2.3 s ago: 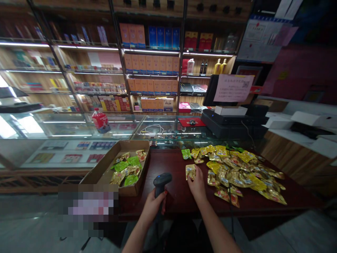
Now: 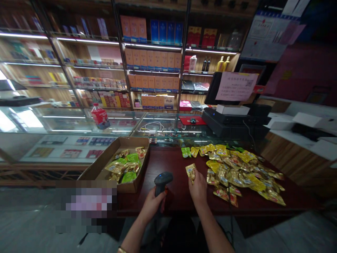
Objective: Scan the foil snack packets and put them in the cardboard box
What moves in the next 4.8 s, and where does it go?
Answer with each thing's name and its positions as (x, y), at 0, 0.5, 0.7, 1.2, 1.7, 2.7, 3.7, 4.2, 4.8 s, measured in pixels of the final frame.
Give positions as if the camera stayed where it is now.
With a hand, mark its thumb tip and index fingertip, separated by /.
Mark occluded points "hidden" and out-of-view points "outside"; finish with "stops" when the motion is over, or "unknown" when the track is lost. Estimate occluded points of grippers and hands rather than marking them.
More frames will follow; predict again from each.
gold foil snack packet: (191, 171) (188, 171) (187, 171) (184, 173) (187, 172) (115, 168) stops
green foil snack packet: (186, 152) (186, 152) (186, 152) (186, 152) (186, 152) (184, 167) (191, 169) stops
left hand: (168, 190)/(166, 190) (168, 192)/(166, 195) (168, 194)/(166, 196) (168, 194)/(165, 196) (167, 190)/(166, 190) (166, 189)/(164, 189) (172, 195)/(169, 196) (170, 195)/(167, 197) (170, 192)/(168, 192)
right hand: (192, 177)/(193, 169) (192, 179)/(191, 169) (191, 179)/(191, 170) (189, 180)/(187, 171) (188, 177)/(192, 169) (186, 167)/(185, 164) (191, 169)/(190, 169) (190, 171)/(190, 171) (190, 167)/(191, 167)

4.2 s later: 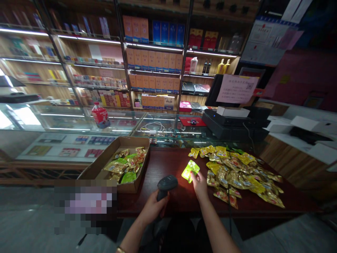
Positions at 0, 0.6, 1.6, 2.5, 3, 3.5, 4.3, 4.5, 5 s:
green foil snack packet: (190, 171) (190, 170) (120, 161) hidden hidden hidden hidden hidden hidden
yellow foil snack packet: (194, 153) (194, 153) (190, 163) (193, 171) (192, 173) (192, 176) (192, 176) (193, 173) (123, 154)
right hand: (191, 171)/(190, 171) (190, 168)/(192, 168) (188, 167)/(188, 166) (195, 175)/(192, 170) (195, 176)/(192, 171) (195, 177)/(193, 173) (194, 178)/(192, 175) (194, 174)/(193, 171) (163, 162)/(163, 154)

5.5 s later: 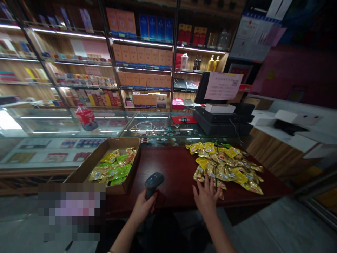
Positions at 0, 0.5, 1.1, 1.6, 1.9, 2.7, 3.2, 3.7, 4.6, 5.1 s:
gold foil snack packet: (208, 185) (203, 185) (180, 171) (183, 169) (183, 169) hidden hidden hidden hidden hidden
gold foil snack packet: hidden hidden (196, 174) (196, 174) (196, 174) (196, 174) (189, 174) (182, 172) (181, 172) hidden
right hand: (195, 186)/(195, 178) (204, 190)/(206, 183) (181, 168)/(179, 166) (186, 171)/(186, 163) (186, 171)/(184, 164) (160, 153)/(159, 148) (192, 172)/(197, 173) (183, 172)/(183, 172) (186, 171)/(185, 170) (153, 148)/(154, 144)

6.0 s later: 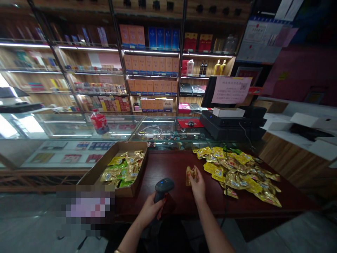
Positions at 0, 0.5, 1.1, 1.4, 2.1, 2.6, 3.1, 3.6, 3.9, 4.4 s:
gold foil snack packet: (190, 176) (188, 176) (190, 178) (183, 172) hidden hidden hidden hidden hidden hidden
yellow foil snack packet: (213, 169) (213, 169) (213, 169) (213, 169) (213, 169) (195, 172) (193, 174) (190, 175) (191, 175) (140, 155)
left hand: (167, 197)/(166, 196) (169, 199)/(166, 201) (169, 203)/(166, 204) (168, 197)/(166, 197) (167, 195)/(165, 197) (167, 195)/(164, 198) (168, 201)/(165, 203) (165, 201)/(163, 203) (166, 197)/(165, 197) (166, 192)/(163, 193)
right hand: (190, 173)/(194, 166) (193, 173)/(195, 171) (195, 173)/(195, 170) (187, 167)/(187, 166) (195, 164)/(202, 157) (190, 176)/(192, 167) (196, 177)/(201, 165) (193, 180)/(195, 166) (194, 178)/(199, 166) (151, 154)/(157, 143)

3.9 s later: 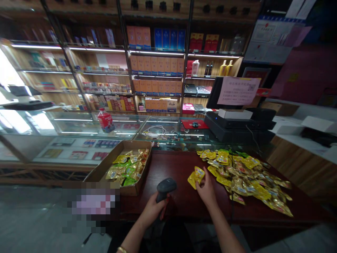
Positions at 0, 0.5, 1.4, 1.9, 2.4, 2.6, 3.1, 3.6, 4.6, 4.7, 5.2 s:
yellow foil snack packet: (196, 177) (146, 155) hidden hidden hidden hidden hidden hidden hidden hidden hidden
gold foil snack packet: hidden hidden (195, 170) (193, 171) (186, 174) (184, 175) (184, 176) (192, 175) hidden hidden hidden
yellow foil snack packet: hidden hidden (200, 166) (199, 167) (199, 167) (199, 167) (199, 167) (199, 167) (196, 169) (197, 171) (197, 172)
right hand: (198, 181)/(204, 169) (156, 154)/(161, 143) (197, 177)/(198, 175) (196, 178)/(194, 174) (190, 179)/(190, 177) (190, 178)/(191, 169) (189, 180)/(188, 172) (194, 174)/(195, 170) (196, 169)/(195, 164) (199, 170)/(197, 166) (200, 173)/(198, 167)

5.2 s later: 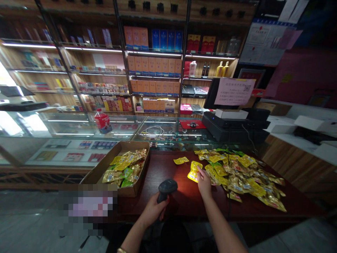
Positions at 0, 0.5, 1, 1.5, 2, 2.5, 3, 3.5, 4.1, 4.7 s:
yellow foil snack packet: (195, 171) (193, 172) (192, 172) (192, 172) (138, 163) hidden hidden hidden hidden hidden
yellow foil snack packet: (181, 160) (181, 160) (181, 160) (181, 160) (181, 160) (177, 161) (185, 176) (188, 174) (187, 175) (183, 170)
left hand: (171, 199)/(168, 201) (170, 201)/(168, 201) (170, 201)/(169, 200) (170, 201)/(169, 200) (169, 200)/(167, 198) (169, 199)/(167, 197) (169, 199)/(168, 198) (170, 202)/(167, 202) (168, 201)/(165, 201) (169, 194)/(166, 193)
right hand: (199, 172)/(196, 167) (196, 172)/(194, 168) (195, 172)/(193, 168) (196, 172)/(194, 168) (140, 161)/(140, 155) (175, 160)/(174, 155) (188, 179)/(188, 170) (190, 176)/(193, 170) (188, 177)/(188, 171) (183, 168)/(185, 165)

